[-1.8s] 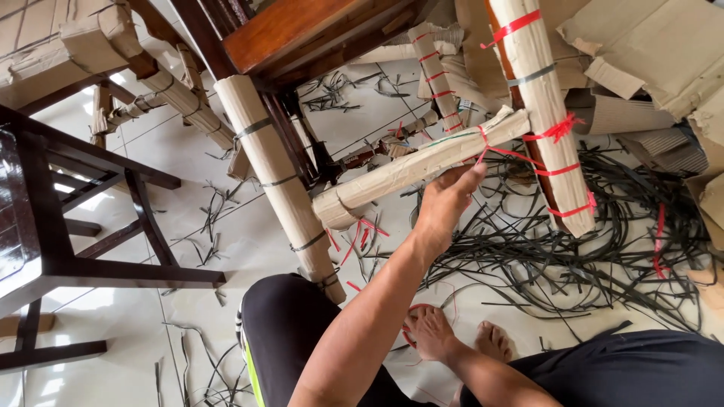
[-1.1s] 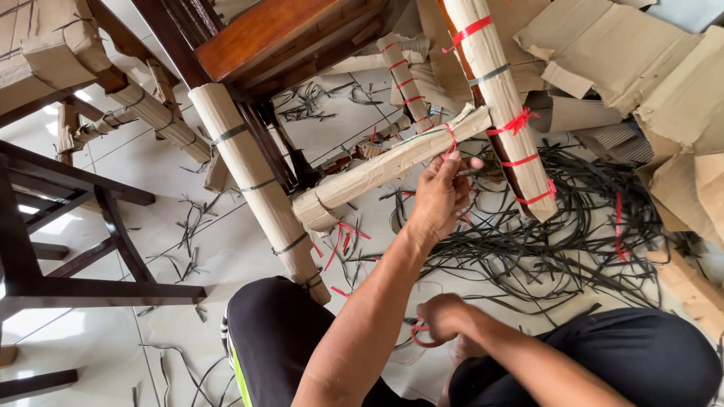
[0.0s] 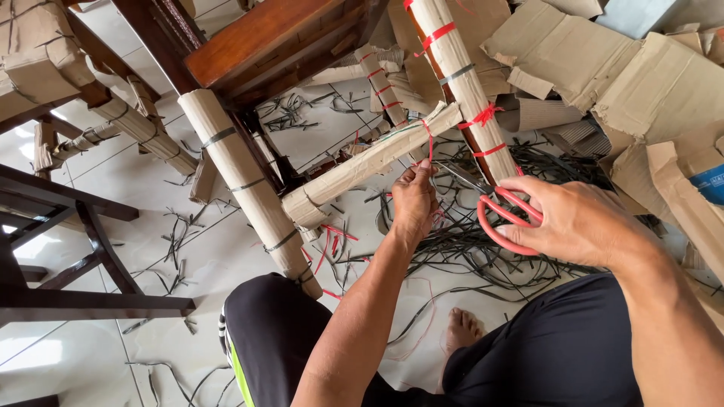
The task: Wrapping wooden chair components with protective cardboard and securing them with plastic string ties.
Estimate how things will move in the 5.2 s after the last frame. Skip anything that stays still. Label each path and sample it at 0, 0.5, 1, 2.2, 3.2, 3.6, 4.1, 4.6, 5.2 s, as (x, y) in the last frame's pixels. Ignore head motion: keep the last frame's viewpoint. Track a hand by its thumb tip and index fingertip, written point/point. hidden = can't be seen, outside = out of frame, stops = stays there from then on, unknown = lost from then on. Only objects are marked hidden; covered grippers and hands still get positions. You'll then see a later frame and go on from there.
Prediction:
red-handled scissors: (496, 213) (475, 188) (465, 202) (395, 319) stops
piece of red plastic string: (430, 168) (432, 166) (416, 199) (415, 283) stops
black plastic string tie: hidden hidden hidden (278, 327) (278, 327) (271, 341) (278, 326) (357, 299) (352, 242)
left hand: (425, 160)/(432, 172) (427, 160)/(436, 172) (420, 200)/(432, 212) (348, 296)/(352, 286) (278, 358)/(280, 353) (275, 361)/(275, 360) (284, 312)/(304, 318) (358, 301)/(373, 321) (372, 257)/(372, 275)
right hand: (508, 230)/(501, 186) (487, 205)/(485, 162) (473, 213)/(468, 180) (412, 323)/(405, 317) (349, 358)/(339, 360) (331, 369)/(317, 359) (308, 336)/(295, 328) (356, 293)/(357, 296) (345, 228)/(338, 228)

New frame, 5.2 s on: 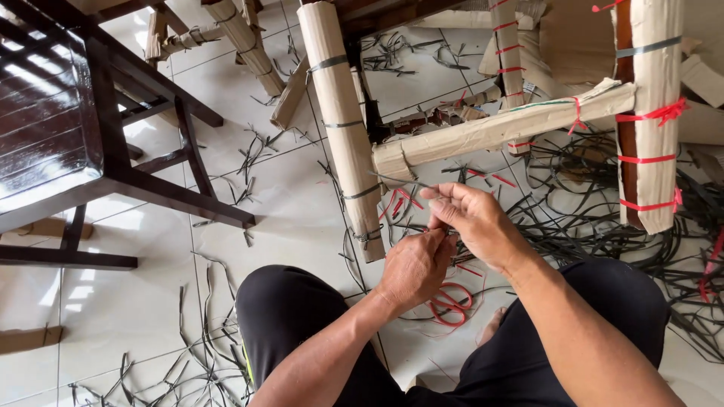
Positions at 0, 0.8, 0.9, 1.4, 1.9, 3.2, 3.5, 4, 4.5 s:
black plastic string tie: (431, 217) (414, 203) (408, 205) (399, 192) (397, 179) (396, 182) (393, 181) (393, 183) (394, 170)
left hand: (451, 240)/(442, 258) (397, 173)/(387, 156) (392, 174)/(384, 140) (388, 168)/(391, 140) (391, 144)/(394, 140) (384, 168)/(388, 151) (385, 169)/(391, 145) (387, 144)/(383, 149) (391, 137)/(371, 116)
right hand: (433, 201)/(423, 198) (430, 202)/(415, 199) (420, 208)/(405, 201) (401, 184)/(388, 181) (396, 172)/(402, 184) (400, 169)/(405, 184) (400, 171)/(400, 186) (406, 196)/(397, 202) (392, 168)/(399, 173)

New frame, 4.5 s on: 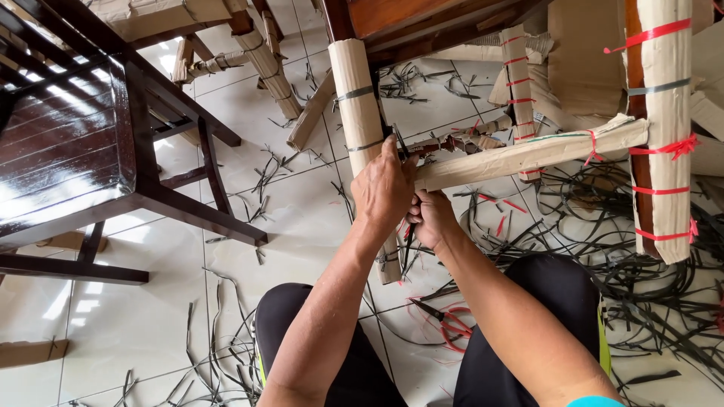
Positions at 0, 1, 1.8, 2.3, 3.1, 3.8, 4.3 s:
left hand: (413, 161)/(394, 140) (414, 158)/(402, 143) (400, 171)/(402, 168) (417, 188)/(420, 186) (411, 192)/(412, 194) (406, 186)/(407, 178) (405, 186)/(403, 173)
right hand: (409, 190)/(416, 195) (406, 185)/(411, 194) (413, 199)/(400, 207) (422, 207)/(426, 212) (421, 184)/(424, 179) (417, 206)/(415, 204) (411, 196)/(411, 198)

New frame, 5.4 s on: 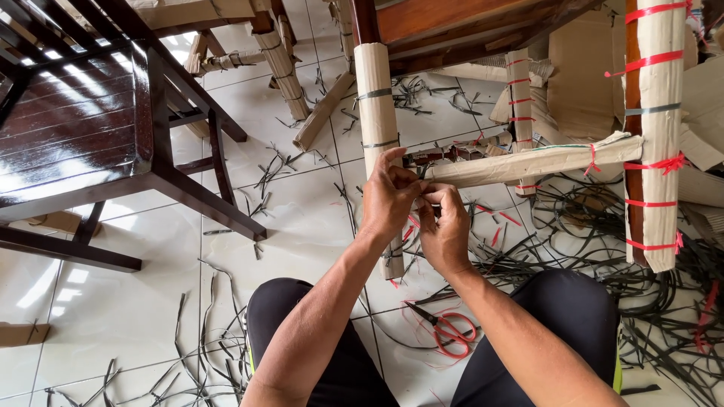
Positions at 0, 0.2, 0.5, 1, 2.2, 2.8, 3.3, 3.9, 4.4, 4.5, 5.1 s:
black plastic string tie: (420, 184) (417, 179) (417, 178) (416, 180) (413, 184) (420, 187) (422, 183) (423, 185) (424, 206) (424, 207) (435, 207)
left hand: (421, 185)/(403, 149) (414, 189)/(390, 146) (414, 190)/(395, 142) (412, 197)/(394, 143) (400, 192)/(399, 197) (414, 173)/(422, 180) (418, 159)/(420, 175) (416, 170)/(419, 179) (416, 196)/(417, 198) (421, 185)/(420, 197) (426, 212)/(430, 208)
right hand: (422, 195)/(425, 200) (424, 200)/(425, 202) (424, 202)/(420, 182) (422, 201)/(419, 188) (423, 199)/(415, 193) (435, 212)/(420, 206) (428, 208)/(425, 216) (428, 208)/(419, 205) (433, 221)/(423, 217) (430, 223)/(425, 226) (436, 224)/(436, 224)

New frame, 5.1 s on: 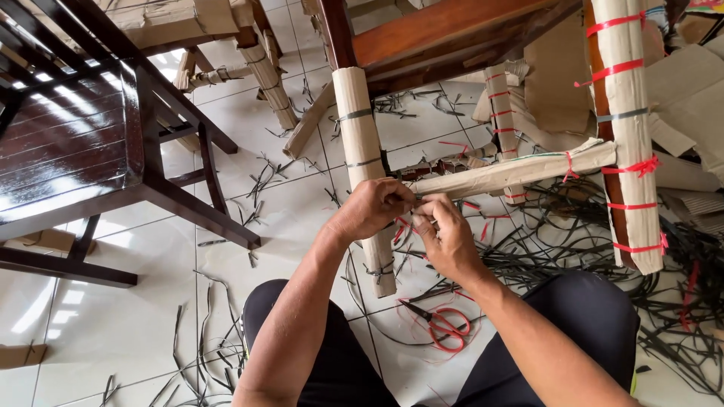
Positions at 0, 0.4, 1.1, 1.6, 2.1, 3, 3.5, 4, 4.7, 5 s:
black plastic string tie: (415, 200) (411, 191) (408, 188) (404, 189) (409, 188) (405, 188) (404, 190) (401, 194) (389, 192) (383, 191)
left hand: (408, 206)/(411, 201) (407, 207)/(411, 204) (403, 199)/(405, 199) (407, 198)/(398, 177) (402, 206)/(402, 173) (396, 199)/(403, 176) (405, 205)/(400, 202) (389, 196)/(384, 199) (432, 200)/(431, 159) (451, 203)/(450, 173)
right hand: (416, 216)/(417, 216) (423, 190)/(417, 187) (415, 198)/(418, 173) (414, 200)/(414, 190) (416, 196)/(417, 191) (411, 202)/(410, 200) (411, 197)/(409, 201) (418, 211)/(416, 207) (442, 219)/(440, 209) (466, 215)/(462, 194)

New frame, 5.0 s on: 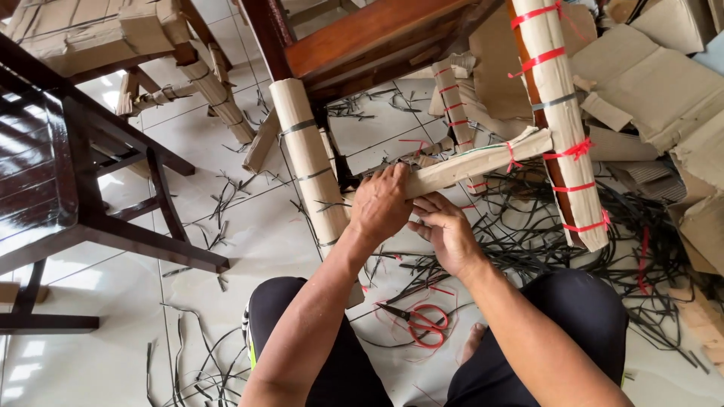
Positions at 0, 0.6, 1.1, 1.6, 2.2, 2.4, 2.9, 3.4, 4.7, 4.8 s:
left hand: (408, 205)/(404, 175) (413, 199)/(397, 180) (409, 204)/(400, 167) (411, 162)/(399, 192) (409, 172)/(397, 179) (414, 185)/(401, 179) (411, 184)/(407, 163) (408, 184)/(402, 158) (399, 183)/(398, 148) (402, 190)/(399, 153)
right hand: (422, 217)/(416, 196) (412, 189)/(417, 190) (418, 181)/(408, 179) (418, 182)/(409, 181) (413, 180)/(405, 182) (418, 179)/(406, 180) (417, 178)/(408, 174) (421, 197)/(415, 182) (395, 248)/(399, 251) (406, 253)/(411, 256)

